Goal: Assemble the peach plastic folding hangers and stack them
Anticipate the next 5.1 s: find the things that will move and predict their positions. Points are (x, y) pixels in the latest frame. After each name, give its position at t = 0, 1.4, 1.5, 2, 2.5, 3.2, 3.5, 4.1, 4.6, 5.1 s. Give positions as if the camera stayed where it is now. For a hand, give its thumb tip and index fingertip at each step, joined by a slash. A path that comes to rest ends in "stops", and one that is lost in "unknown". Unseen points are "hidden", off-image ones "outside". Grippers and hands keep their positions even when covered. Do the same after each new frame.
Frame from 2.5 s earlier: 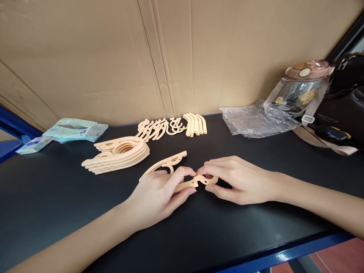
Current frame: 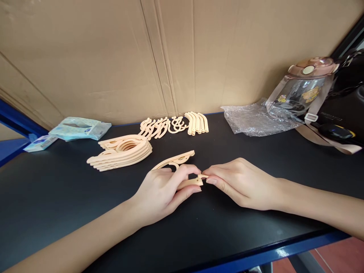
peach plastic folding hanger: (168, 163) (173, 165) (173, 165) (176, 165) (173, 160) (185, 188) (184, 187) (186, 180) (212, 186) (198, 188)
peach hanger clip piece: (204, 177) (210, 188) (210, 189) (211, 194) (211, 186) (206, 168) (204, 161) hidden hidden hidden
left hand: (198, 186)/(198, 175) (200, 193)/(203, 180) (200, 193)/(203, 180) (201, 198)/(205, 184) (201, 191)/(200, 173) (186, 174)/(191, 164) (182, 166)/(184, 156) (169, 165)/(185, 156) (193, 187)/(197, 159) (198, 209)/(198, 155)
right hand: (208, 180)/(209, 189) (208, 203)/(210, 188) (208, 204)/(210, 186) (211, 212)/(209, 186) (206, 196)/(216, 188) (226, 177)/(232, 188) (230, 180)/(226, 188) (236, 178)/(222, 189) (214, 163)/(210, 161) (212, 221)/(205, 192)

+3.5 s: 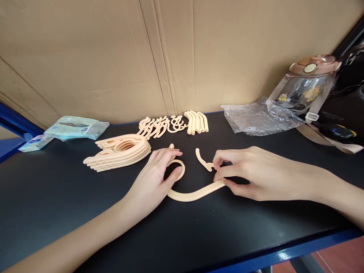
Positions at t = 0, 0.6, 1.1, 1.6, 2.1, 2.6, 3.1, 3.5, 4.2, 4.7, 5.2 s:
peach plastic folding hanger: (183, 188) (186, 180) (212, 187) (198, 189) (197, 190) (120, 196) (121, 180) (112, 176) (105, 185) stops
left hand: (181, 167)/(184, 157) (168, 165)/(185, 156) (193, 188)/(197, 160) (198, 211)/(198, 156) (191, 203)/(201, 175) (59, 227)/(124, 184) (85, 200)/(128, 171) (99, 204)/(136, 177) (180, 187)/(191, 170) (178, 188)/(188, 171) (178, 189)/(188, 171)
right hand: (230, 181)/(226, 189) (236, 178)/(223, 190) (214, 163)/(210, 162) (213, 224)/(205, 194) (219, 191)/(224, 191) (211, 194)/(214, 195) (210, 195)/(212, 195) (209, 194)/(212, 195) (192, 145)/(192, 143) (166, 133)/(175, 129) (166, 124)/(170, 126)

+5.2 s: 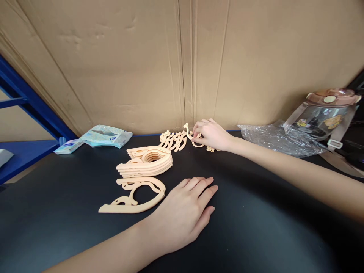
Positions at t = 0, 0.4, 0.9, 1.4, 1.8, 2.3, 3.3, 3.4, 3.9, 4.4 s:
peach hanger hook: (192, 140) (204, 143) (216, 194) (216, 196) (216, 183) (218, 186) (217, 186) (218, 188) (235, 210) (224, 190)
peach hanger hook: (193, 141) (206, 143) (219, 192) (219, 193) (220, 183) (222, 185) (222, 186) (222, 188) (220, 189) (203, 136)
left hand: (212, 208)/(219, 190) (212, 205)/(218, 191) (213, 203)/(221, 197) (212, 201)/(217, 198) (230, 223)/(230, 210) (220, 212)/(230, 208) (221, 210)/(230, 210) (221, 213)/(229, 212) (225, 214)/(226, 206) (227, 221)/(232, 214)
right hand: (193, 139)/(195, 141) (210, 152)/(211, 153) (224, 204)/(229, 201) (229, 212)/(228, 205) (233, 211)/(233, 206) (235, 160)/(226, 149) (233, 167)/(221, 159) (228, 183)/(215, 173) (225, 188)/(218, 187) (201, 134)/(197, 138)

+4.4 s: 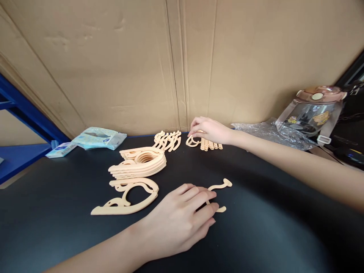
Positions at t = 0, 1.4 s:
left hand: (213, 218)/(219, 211) (211, 223)/(213, 217)
right hand: (192, 135)/(189, 138) (168, 142)/(167, 144)

